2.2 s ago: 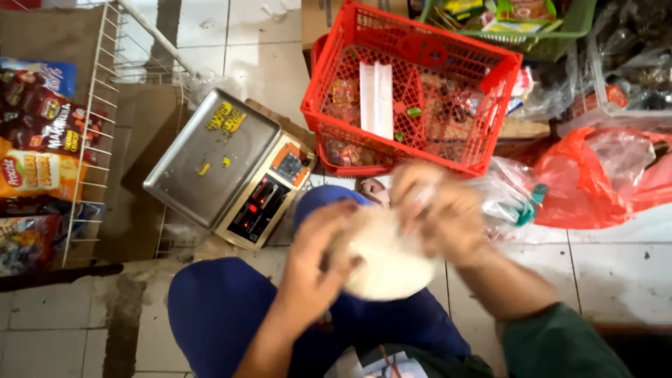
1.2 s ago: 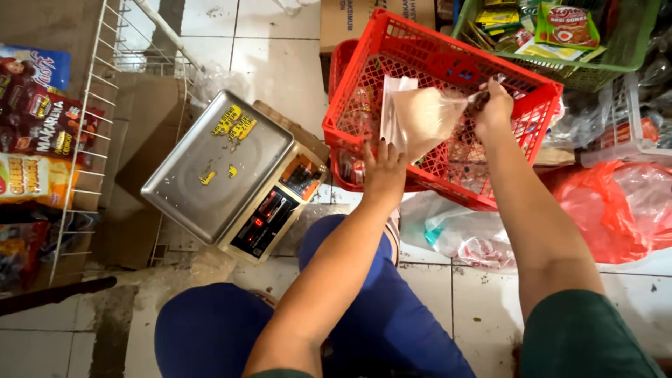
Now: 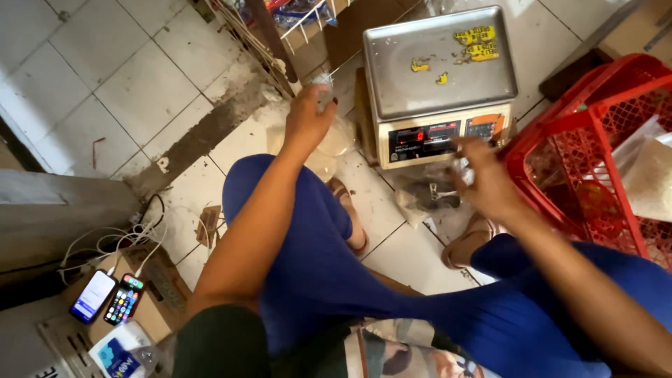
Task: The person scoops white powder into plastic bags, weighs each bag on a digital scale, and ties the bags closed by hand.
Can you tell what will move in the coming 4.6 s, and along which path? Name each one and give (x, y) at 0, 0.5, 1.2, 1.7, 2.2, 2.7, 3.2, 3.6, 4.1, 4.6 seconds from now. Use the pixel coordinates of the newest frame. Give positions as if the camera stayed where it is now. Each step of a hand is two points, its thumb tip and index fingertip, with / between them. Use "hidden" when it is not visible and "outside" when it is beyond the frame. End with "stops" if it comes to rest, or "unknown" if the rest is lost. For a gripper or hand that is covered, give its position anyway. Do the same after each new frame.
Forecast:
clear plastic bag of white powder: (320, 166) (317, 168) (313, 171) (366, 163) (472, 69) (478, 53) (477, 59) stops
crumpled, nearly empty clear plastic supply bag: (422, 196) (422, 196) (422, 196) (422, 196) (422, 196) (422, 196) (422, 196) (422, 196) (447, 180) (444, 183)
left hand: (334, 106)/(326, 89) (339, 104)/(331, 96) (317, 109)/(309, 105) (325, 109)/(318, 107) (439, 77)/(439, 72) (448, 75)/(444, 70) (457, 87)/(451, 77) (448, 142)/(443, 134) (422, 185)/(418, 192) (407, 200)/(407, 204)
right hand: (451, 173)/(453, 139) (357, 163)/(367, 153) (328, 171)/(330, 173) (387, 143)/(393, 150) outside/(549, 8) (556, 21)/(549, 21) (498, 146)/(492, 143) (452, 183)/(452, 179) (413, 205)/(413, 199) (412, 224)/(403, 219)

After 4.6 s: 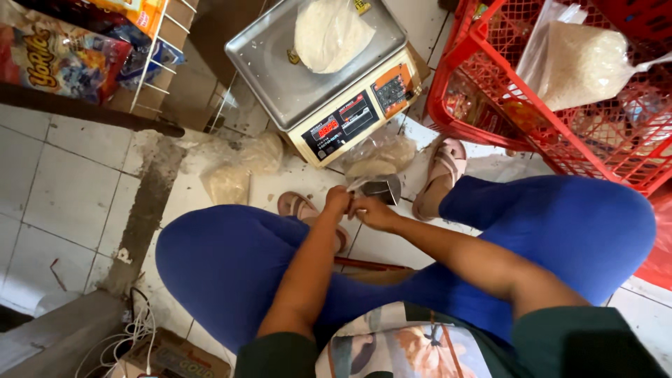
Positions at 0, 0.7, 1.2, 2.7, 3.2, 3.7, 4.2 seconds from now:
clear plastic bag of white powder: (331, 35) (331, 35) (331, 35) (331, 35) (331, 35) (331, 35) (339, 18)
metal scoop: (380, 190) (360, 181) (374, 180) (381, 171) (424, 134) (431, 117) (423, 102)
crumpled, nearly empty clear plastic supply bag: (378, 158) (376, 161) (372, 169) (366, 177) (377, 166) stops
left hand: (354, 189)/(355, 192) (375, 192)/(374, 197) (389, 205)/(384, 205) (342, 170)/(346, 176) (366, 162)/(365, 167) (313, 60)/(320, 65) (348, 11)/(323, 14)
right hand: (363, 214)/(352, 213) (380, 193)/(381, 189) (391, 190)/(392, 187) (399, 149)/(398, 159) (458, 107)/(452, 120) (468, 79)/(467, 102) (466, 74)/(464, 98)

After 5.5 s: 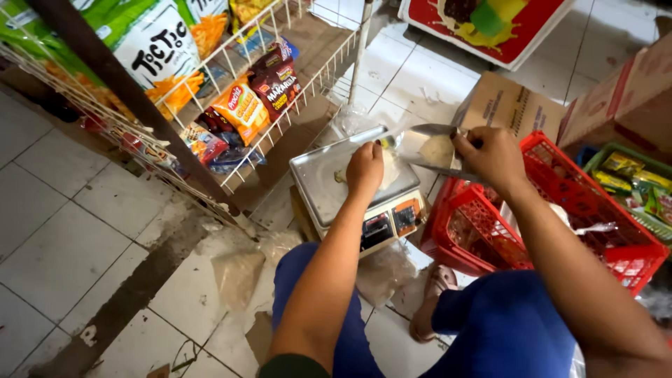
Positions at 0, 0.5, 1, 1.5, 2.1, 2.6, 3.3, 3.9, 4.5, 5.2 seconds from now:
clear plastic bag of white powder: (387, 166) (382, 181) (381, 179) (378, 178) (380, 182) (378, 181) (377, 175) (376, 174) (370, 177) (370, 177)
metal scoop: (433, 148) (409, 147) (407, 141) (410, 139) (408, 140) (400, 131) (460, 193) (457, 199) (431, 267) (415, 276)
left hand: (378, 142)/(378, 151) (379, 144)/(379, 153) (376, 143)/(375, 155) (382, 144)/(374, 160) (380, 148)/(374, 160) (380, 148)/(372, 162) (380, 139)/(368, 164) (371, 143)/(360, 170) (401, 260)/(382, 255) (386, 278)/(386, 279)
right hand: (456, 139)/(463, 153) (421, 132)/(435, 137) (423, 127)/(438, 132) (431, 126)/(444, 131) (422, 124)/(436, 131) (405, 122)/(423, 129) (486, 179)/(482, 191) (483, 191)/(483, 208) (441, 266)/(448, 265) (394, 287)/(397, 286)

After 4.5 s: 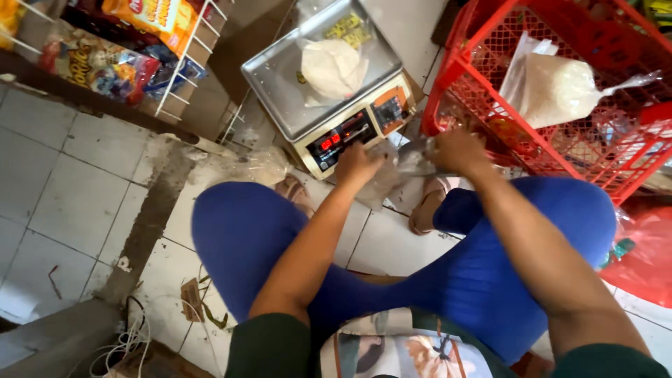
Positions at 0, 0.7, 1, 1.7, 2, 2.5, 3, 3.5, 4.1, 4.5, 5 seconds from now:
metal scoop: (416, 158) (408, 165) (382, 182) (387, 182) (403, 167) (403, 115) (366, 17) (391, 28) (404, 31) (363, 16) (364, 12)
crumpled, nearly empty clear plastic supply bag: (383, 176) (380, 170) (379, 175) (382, 169) (363, 176) stops
left hand: (383, 155)/(364, 152) (378, 173)/(379, 174) (355, 180)/(352, 185) (354, 164)/(356, 178) (358, 130)/(351, 146) (318, 56)/(307, 67) (334, 52)/(332, 63) (330, 42)/(330, 63) (327, 53)/(329, 64) (325, 53)/(326, 64) (324, 49)/(325, 61)
right hand: (426, 155)/(435, 152) (386, 181)/(391, 178) (383, 189)/(390, 189) (401, 168)/(403, 178) (417, 150)/(419, 157) (435, 95)/(431, 104) (382, 6)/outside (418, 14)/(419, 23) (436, 21)/(438, 32) (373, 1)/outside outside

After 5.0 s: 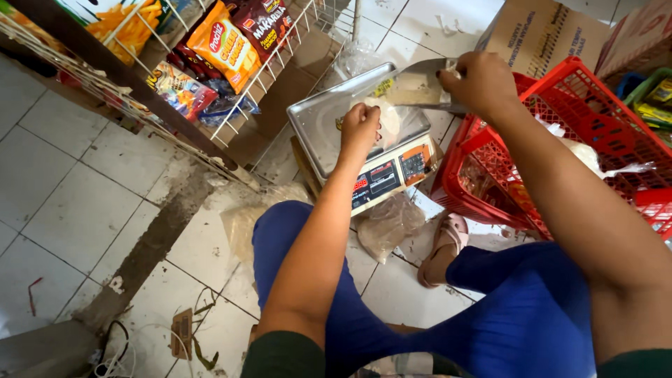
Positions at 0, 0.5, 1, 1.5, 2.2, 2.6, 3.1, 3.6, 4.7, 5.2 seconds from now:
clear plastic bag of white powder: (382, 121) (377, 118) (367, 120) (367, 120) (367, 120) (396, 119) (468, 239) (478, 238) (465, 253) (574, 248)
metal scoop: (422, 85) (473, 147) (436, 220) (383, 231) (395, 216) (395, 216) hidden hidden hidden hidden
crumpled, nearly empty clear plastic supply bag: (390, 225) (390, 225) (401, 236) (399, 220) (382, 226) stops
left hand: (378, 108)/(376, 118) (385, 109)/(375, 129) (406, 199)/(396, 208) (371, 228)/(363, 221) (395, 141)/(349, 117) (401, 121)/(403, 115) (480, 279)/(473, 208) (475, 243)/(485, 221) (503, 278)/(496, 262) (590, 346)/(614, 346)
right hand: (444, 76)/(459, 79) (503, 138)/(494, 145) (445, 220)/(449, 223) (393, 233)/(393, 228) (417, 172)/(429, 162) (390, 132)/(409, 103) (490, 219)/(478, 193) (516, 229)/(509, 216) (565, 247)/(556, 256) (539, 247)/(530, 243)

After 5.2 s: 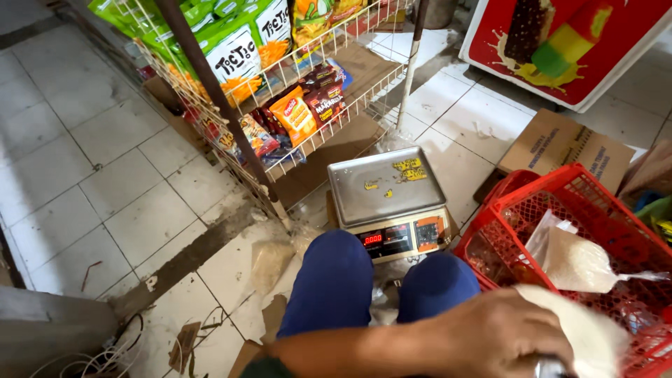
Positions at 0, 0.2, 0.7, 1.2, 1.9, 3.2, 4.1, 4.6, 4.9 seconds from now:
clear plastic bag of white powder: (575, 331) (556, 355) (469, 255) (447, 284) (469, 287) (470, 290) (446, 281) (440, 284) (446, 285)
left hand: (533, 354)/(551, 355) (514, 324)/(542, 328) (486, 258)/(492, 246) (487, 247)/(496, 233) (485, 276)/(485, 263) (476, 271)/(489, 255) (465, 267)/(479, 255) (465, 257)/(464, 257) (480, 264)/(483, 262)
right hand: (533, 315)/(525, 311) (524, 312)/(518, 302) (483, 287)/(496, 271) (482, 271)/(490, 261) (492, 279)/(492, 265) (492, 274)/(496, 264) (478, 265)/(485, 261) (468, 279)/(485, 271) (467, 275)/(483, 268)

